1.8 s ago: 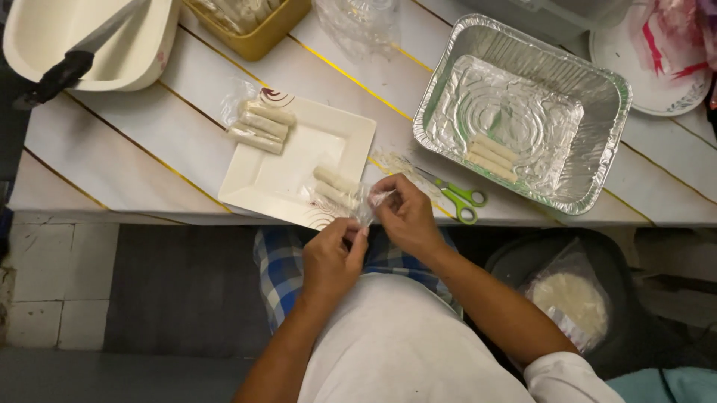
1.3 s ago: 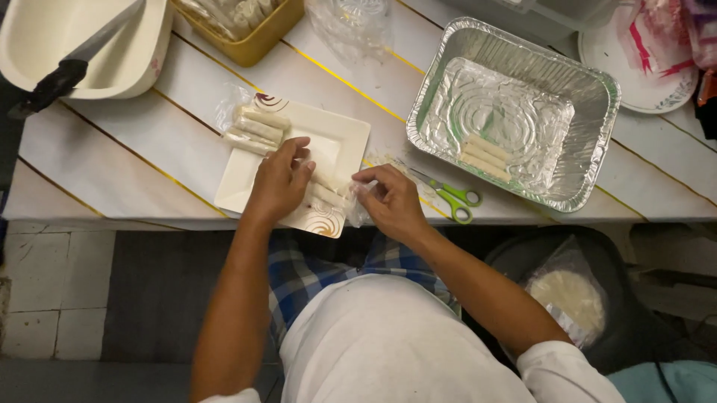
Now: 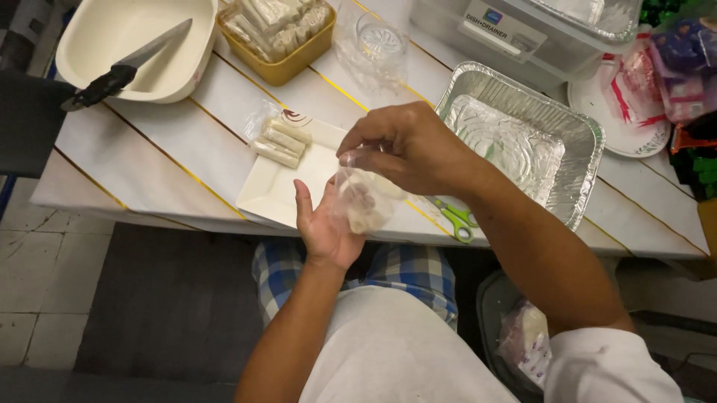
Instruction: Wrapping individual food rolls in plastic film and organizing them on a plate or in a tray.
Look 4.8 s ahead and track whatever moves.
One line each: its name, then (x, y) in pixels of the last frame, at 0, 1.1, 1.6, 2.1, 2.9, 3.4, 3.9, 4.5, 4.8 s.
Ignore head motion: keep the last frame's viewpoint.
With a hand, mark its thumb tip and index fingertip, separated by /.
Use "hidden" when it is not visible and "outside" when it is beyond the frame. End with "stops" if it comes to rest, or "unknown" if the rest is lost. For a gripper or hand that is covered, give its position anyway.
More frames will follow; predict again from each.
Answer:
clear plastic bag of spring rolls: (363, 198) (345, 208) (351, 206) (355, 207) (347, 208) (353, 207) (354, 203) (359, 203) (359, 201)
left hand: (293, 186)/(343, 180) (337, 169)/(329, 179) (398, 233)/(365, 217) (387, 236)/(382, 231) (361, 219)/(356, 219) (371, 222)/(365, 217) (378, 219)/(367, 220) (357, 208)/(356, 211) (357, 212)/(355, 205)
right hand: (347, 157)/(341, 152) (397, 186)/(394, 184) (412, 210)/(410, 207) (396, 224)/(396, 228) (381, 236)/(384, 230) (387, 215)/(386, 213) (386, 211)/(385, 215) (373, 226)/(376, 216) (383, 215)/(384, 215)

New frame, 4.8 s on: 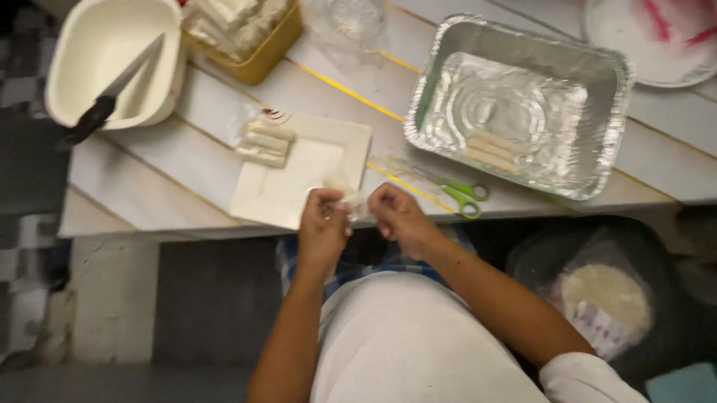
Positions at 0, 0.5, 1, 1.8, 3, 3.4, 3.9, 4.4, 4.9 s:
left hand: (341, 206)/(337, 199) (357, 203)/(355, 201) (356, 202)/(358, 203) (346, 200)/(343, 196) (375, 239)/(367, 235) (364, 230)/(358, 229) (325, 193)/(315, 184) (310, 157)/(320, 146) (288, 183)/(333, 170)
right hand: (371, 205)/(372, 203) (374, 199)/(374, 200) (368, 210)/(375, 188) (374, 200)/(371, 189) (387, 210)/(383, 202) (384, 203)/(382, 200) (375, 186)/(374, 184) (341, 171)/(334, 172) (317, 159)/(306, 160)

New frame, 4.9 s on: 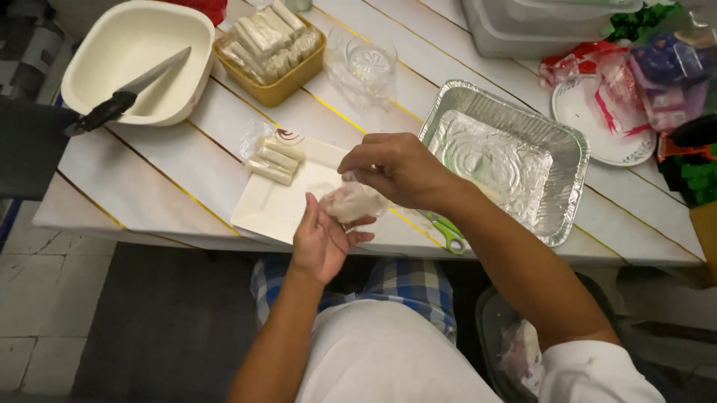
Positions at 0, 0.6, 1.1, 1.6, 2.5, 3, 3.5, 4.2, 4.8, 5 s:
clear plastic bag of spring rolls: (354, 201) (352, 208) (355, 203) (351, 201) (342, 223) (341, 225) (348, 224) (360, 221) stops
left hand: (305, 193)/(349, 188) (301, 198)/(336, 196) (307, 199)/(338, 203) (301, 199)/(347, 191) (318, 203)/(322, 207) (308, 195)/(316, 191) (380, 257)/(353, 230) (372, 232)/(371, 229) (368, 232)/(365, 236) (368, 232)/(366, 234)
right hand: (350, 172)/(341, 171) (351, 182)/(338, 175) (361, 171)/(347, 164) (368, 164)/(360, 167) (376, 211)/(371, 216) (371, 214)/(368, 221) (380, 224)/(376, 226) (386, 242)/(386, 219) (485, 192)/(490, 187) (485, 195)/(491, 189)

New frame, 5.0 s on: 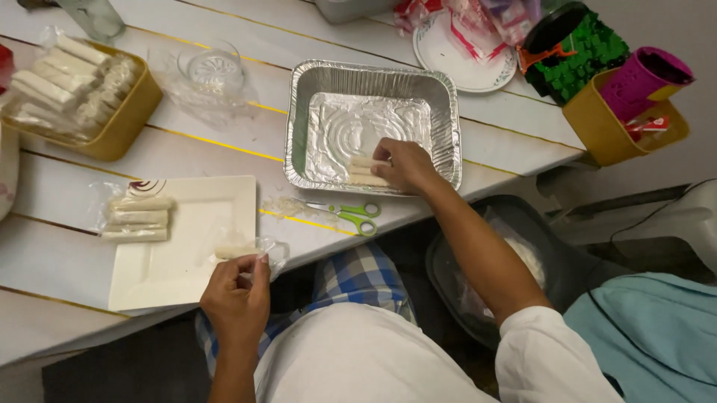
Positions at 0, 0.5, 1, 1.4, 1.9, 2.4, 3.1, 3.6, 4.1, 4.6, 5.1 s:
clear plastic bag of spring rolls: (243, 253) (241, 255) (240, 254) (236, 258) (234, 260) (231, 261) (236, 258) (233, 260) (232, 260) (233, 256) (227, 257)
single pale spring roll: (369, 161) (375, 149) (298, 266) (298, 257) (276, 250) (274, 252) (295, 265) (275, 252) (264, 247) (257, 243) (252, 240)
left hand: (259, 260)/(259, 263) (257, 257)/(252, 261) (266, 264)/(257, 262) (262, 273)/(255, 269) (273, 274)/(271, 272) (271, 274)/(268, 272) (270, 274)/(268, 270) (268, 270)/(265, 269) (271, 269)/(268, 268) stops
right hand: (374, 170)/(378, 161) (375, 162)/(378, 148) (307, 275)/(304, 259) (303, 266)/(305, 250) (290, 257)/(291, 238) (289, 262)/(288, 243) (301, 273)/(307, 257) (290, 260)/(290, 240) (287, 254)/(284, 233) (284, 256)/(279, 228) (274, 253)/(263, 230)

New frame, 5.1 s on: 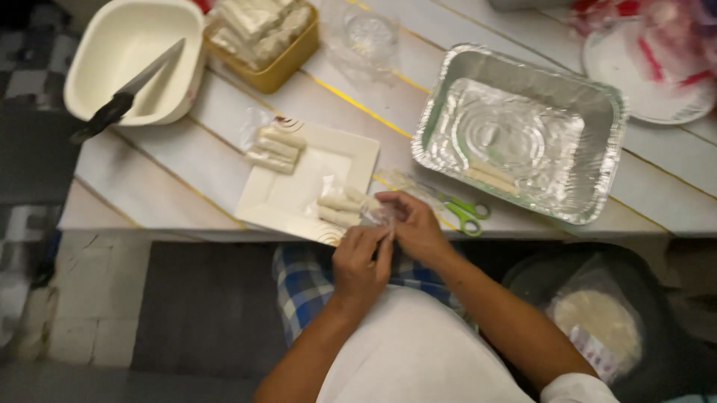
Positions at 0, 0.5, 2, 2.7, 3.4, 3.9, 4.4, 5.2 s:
clear plastic bag of spring rolls: (345, 208) (352, 204) (349, 203) (352, 199) (349, 200) (348, 196) (348, 189) (355, 192)
single pale spring roll: (363, 200) (363, 191) (360, 190) (360, 186) (358, 187) (355, 181) (352, 171) (345, 181)
left hand: (389, 233)/(390, 232) (325, 184)/(328, 164) (322, 177)/(328, 175) (320, 168)/(327, 170) (320, 170)/(327, 174) (318, 172)/(322, 177) (311, 176)/(318, 178) (308, 182)/(341, 178)
right hand: (381, 219)/(378, 195) (378, 202)/(383, 185) (392, 200)/(389, 190) (394, 206)/(389, 195) (387, 199)/(384, 187) (403, 168)/(375, 178) (373, 164)/(369, 165) (361, 156)/(353, 160)

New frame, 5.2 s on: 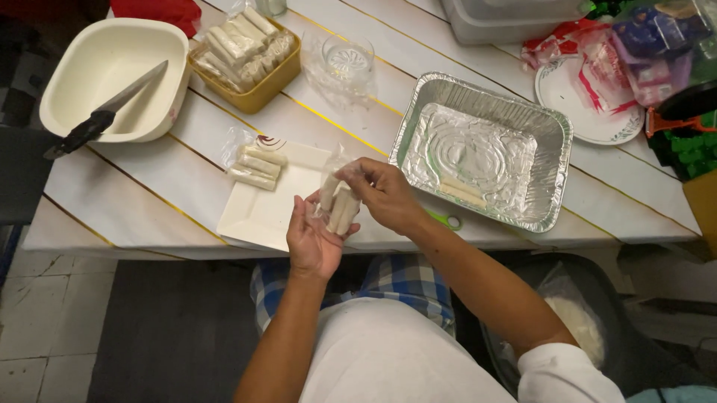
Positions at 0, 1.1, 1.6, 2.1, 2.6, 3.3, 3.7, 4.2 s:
clear plastic bag of spring rolls: (339, 204) (347, 219) (346, 222) (354, 225) (350, 227) (337, 224) stops
single pale spring roll: (329, 194) (347, 208) (348, 214) (352, 215) (352, 215) (344, 216) stops
left hand: (294, 195)/(325, 192) (302, 203)/(335, 204) (292, 204)/(333, 205) (302, 205)/(350, 204) (302, 204)/(344, 208) (320, 182)/(338, 201) (323, 180)/(329, 198) (321, 209)/(319, 200)
right hand: (345, 170)/(337, 174) (365, 181)/(366, 196) (366, 187)/(349, 160) (372, 199)/(374, 153) (405, 194)/(386, 164) (381, 222)/(380, 195) (377, 228)/(380, 203) (370, 228)/(383, 212)

